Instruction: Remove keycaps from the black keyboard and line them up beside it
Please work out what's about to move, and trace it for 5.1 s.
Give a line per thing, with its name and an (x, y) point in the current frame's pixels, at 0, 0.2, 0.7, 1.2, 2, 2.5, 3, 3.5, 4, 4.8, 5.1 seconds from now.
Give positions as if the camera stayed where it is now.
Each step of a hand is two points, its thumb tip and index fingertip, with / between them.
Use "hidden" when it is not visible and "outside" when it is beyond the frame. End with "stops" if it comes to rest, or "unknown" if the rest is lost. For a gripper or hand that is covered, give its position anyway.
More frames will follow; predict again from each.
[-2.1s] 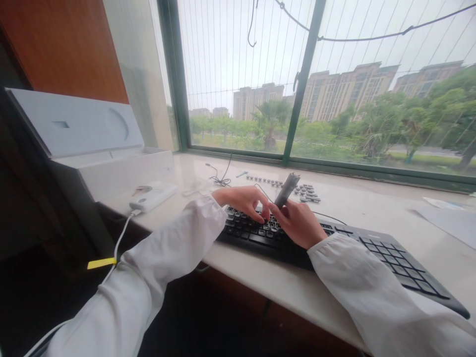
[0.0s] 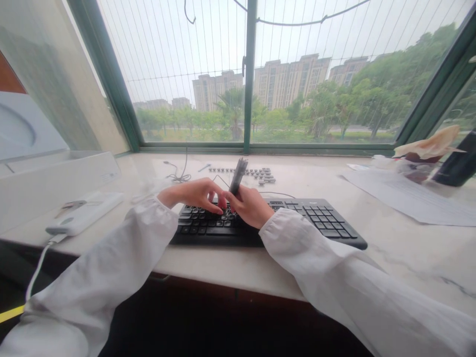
gray keycap puller with brush: (237, 178) (238, 179) (232, 180) (234, 180) (236, 181) (237, 181) (237, 180) (238, 180) (235, 180) (215, 182) (222, 179)
right hand: (225, 193)/(229, 203) (225, 192)/(229, 202) (221, 195)/(226, 198) (221, 195)/(227, 199) (223, 194)/(228, 201) (224, 193)/(228, 201) (225, 194)/(231, 202) (225, 193)/(230, 203) (224, 192)/(226, 201) (212, 200)/(213, 198) (214, 196)/(216, 198)

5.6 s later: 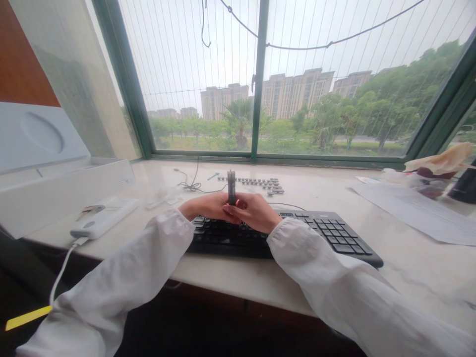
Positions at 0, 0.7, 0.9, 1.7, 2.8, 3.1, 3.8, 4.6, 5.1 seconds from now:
gray keycap puller with brush: (231, 190) (234, 189) (236, 189) (234, 194) (234, 198) (234, 198) (238, 186) (249, 184) (274, 169)
right hand: (226, 208)/(231, 210) (226, 206)/(229, 208) (227, 206)/(231, 209) (227, 208)/(230, 205) (230, 209)/(233, 207) (230, 209)/(233, 208) (234, 197)/(237, 196) (240, 195)/(242, 205) (274, 176)/(275, 179)

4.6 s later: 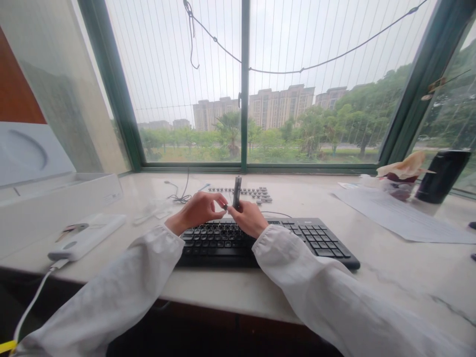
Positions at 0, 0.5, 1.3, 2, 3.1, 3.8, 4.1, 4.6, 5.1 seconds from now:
gray keycap puller with brush: (237, 195) (259, 180) (262, 181) (258, 181) (254, 186) (239, 191) (235, 198) stops
black keycap: (225, 206) (220, 199) (227, 189) (230, 192) hidden hidden hidden hidden hidden
left hand: (224, 211)/(226, 207) (222, 203)/(216, 201) (230, 191)/(226, 190) (231, 193)/(227, 193) (206, 208)/(206, 212) (214, 225)/(213, 226) (215, 232)/(214, 232) stops
right hand: (228, 206)/(230, 215) (259, 186)/(261, 189) (265, 193)/(268, 197) (264, 194)/(264, 196) (256, 196)/(259, 199) (226, 202)/(230, 207) (222, 210)/(225, 217) (220, 214)/(224, 223) (218, 215)/(221, 222)

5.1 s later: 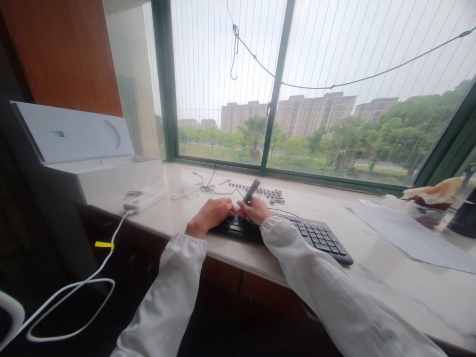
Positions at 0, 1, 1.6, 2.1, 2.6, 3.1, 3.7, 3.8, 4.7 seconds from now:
gray keycap puller with brush: (251, 192) (240, 190) (245, 193) (244, 194) (245, 194) (242, 192) (238, 191) stops
right hand: (237, 202)/(239, 208) (232, 203)/(236, 207) (238, 213)/(238, 208) (237, 213)/(239, 207) (237, 217)/(239, 207) (236, 215)/(240, 208) (234, 214)/(236, 207) stops

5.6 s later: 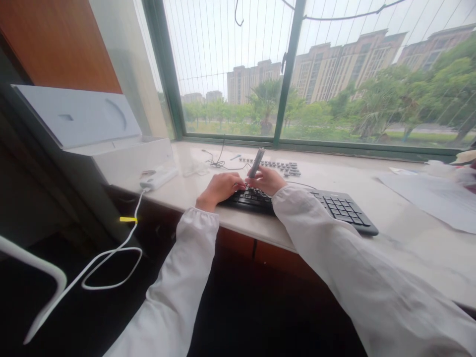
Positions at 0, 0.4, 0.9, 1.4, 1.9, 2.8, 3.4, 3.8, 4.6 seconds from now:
gray keycap puller with brush: (256, 165) (256, 166) (256, 167) (250, 166) stops

